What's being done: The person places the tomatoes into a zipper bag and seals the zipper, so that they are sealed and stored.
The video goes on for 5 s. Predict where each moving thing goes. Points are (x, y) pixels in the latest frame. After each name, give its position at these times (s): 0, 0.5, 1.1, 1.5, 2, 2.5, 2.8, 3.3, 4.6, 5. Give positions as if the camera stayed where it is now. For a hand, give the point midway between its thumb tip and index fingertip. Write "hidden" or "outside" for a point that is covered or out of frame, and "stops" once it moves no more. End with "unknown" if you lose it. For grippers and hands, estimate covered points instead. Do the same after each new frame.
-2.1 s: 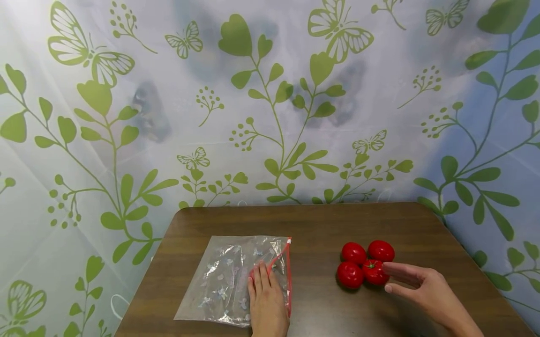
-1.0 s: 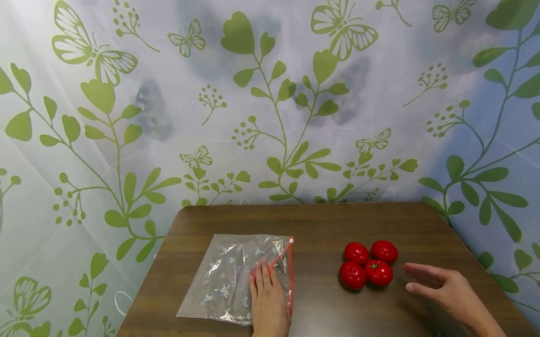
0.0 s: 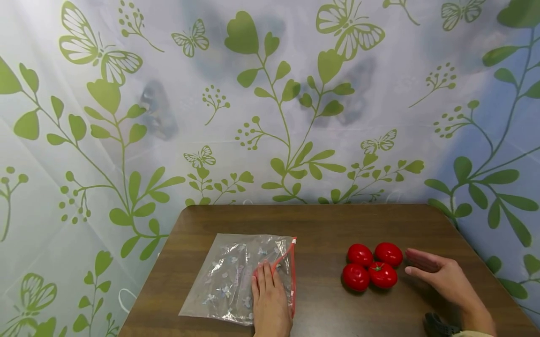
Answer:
red tomato: (388, 254) (388, 254) (388, 253) (391, 254) (403, 258) (409, 260) (406, 263) (387, 268) (330, 276) (311, 276)
right hand: (411, 260) (404, 255) (401, 254) (405, 255) (418, 259) (425, 262) (422, 264) (402, 266) (343, 274) (322, 275)

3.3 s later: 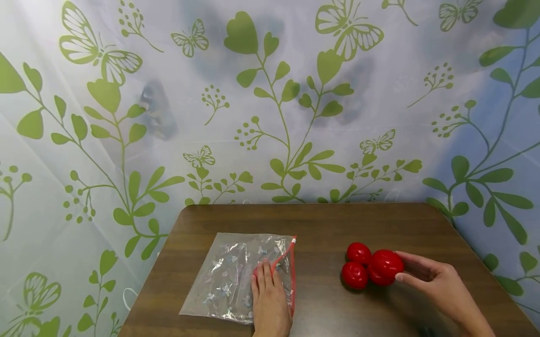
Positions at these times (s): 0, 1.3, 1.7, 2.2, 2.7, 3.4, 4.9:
red tomato: (386, 266) (330, 274) (310, 274) (295, 280) (289, 284) (284, 282) hidden
right hand: (400, 264) (342, 273) (321, 274) (304, 280) (297, 283) (290, 284) (282, 286)

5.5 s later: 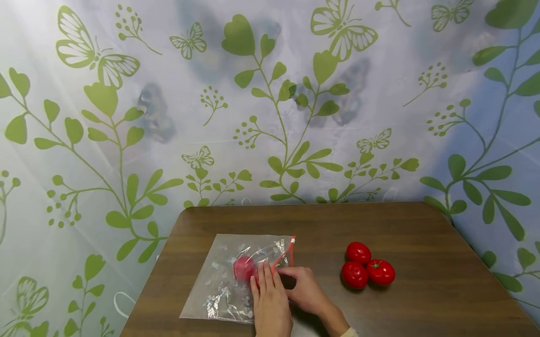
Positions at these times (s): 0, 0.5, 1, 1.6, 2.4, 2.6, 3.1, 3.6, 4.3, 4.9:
right hand: (277, 282) (293, 282) (324, 271) (370, 268) (410, 274) (413, 275) (405, 273) (394, 271) (391, 270) (398, 271)

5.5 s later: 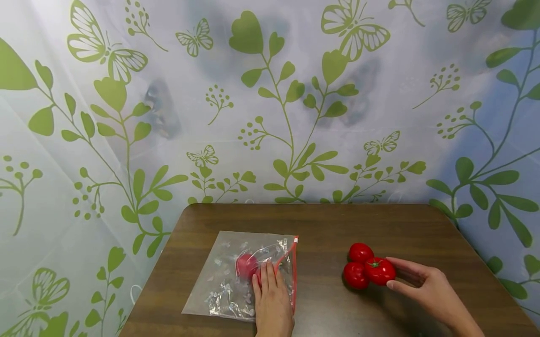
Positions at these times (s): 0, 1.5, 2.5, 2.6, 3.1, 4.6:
red tomato with green stem: (380, 271) (312, 278) (292, 283) (291, 282) (287, 281) (260, 286)
right hand: (391, 272) (323, 278) (299, 283) (298, 282) (292, 281) (279, 289)

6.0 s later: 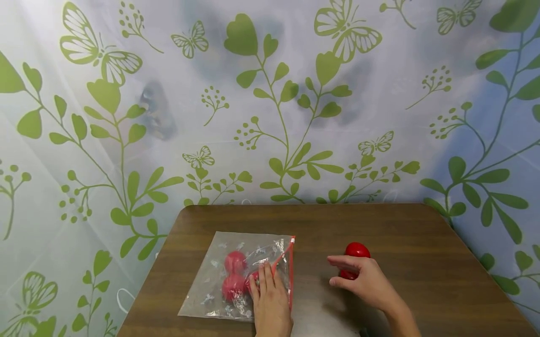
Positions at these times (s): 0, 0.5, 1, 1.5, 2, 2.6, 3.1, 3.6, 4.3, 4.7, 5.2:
red tomato: (349, 274) (349, 274) (349, 274) (349, 274) (349, 276) (347, 277) (343, 275) (324, 272) (303, 269) (295, 266) (287, 266)
right hand: (333, 271) (364, 271) (378, 275) (369, 276) (363, 277) (358, 278) (355, 276) (335, 273) (314, 269) (305, 266) (295, 267)

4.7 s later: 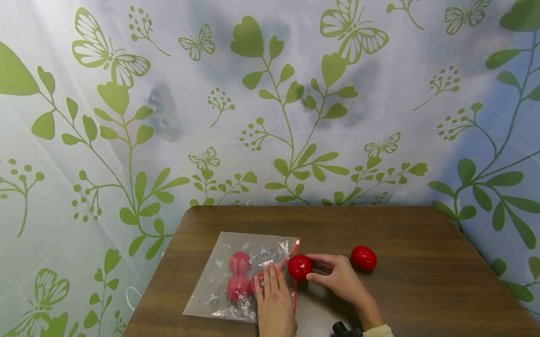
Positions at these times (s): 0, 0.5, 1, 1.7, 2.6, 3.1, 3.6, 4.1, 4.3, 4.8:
red tomato: (300, 268) (292, 267) (288, 269) (286, 269) (267, 275) stops
right hand: (310, 268) (300, 269) (295, 270) (293, 272) (281, 277) (281, 280) (300, 276) (335, 272) (348, 271) (376, 272)

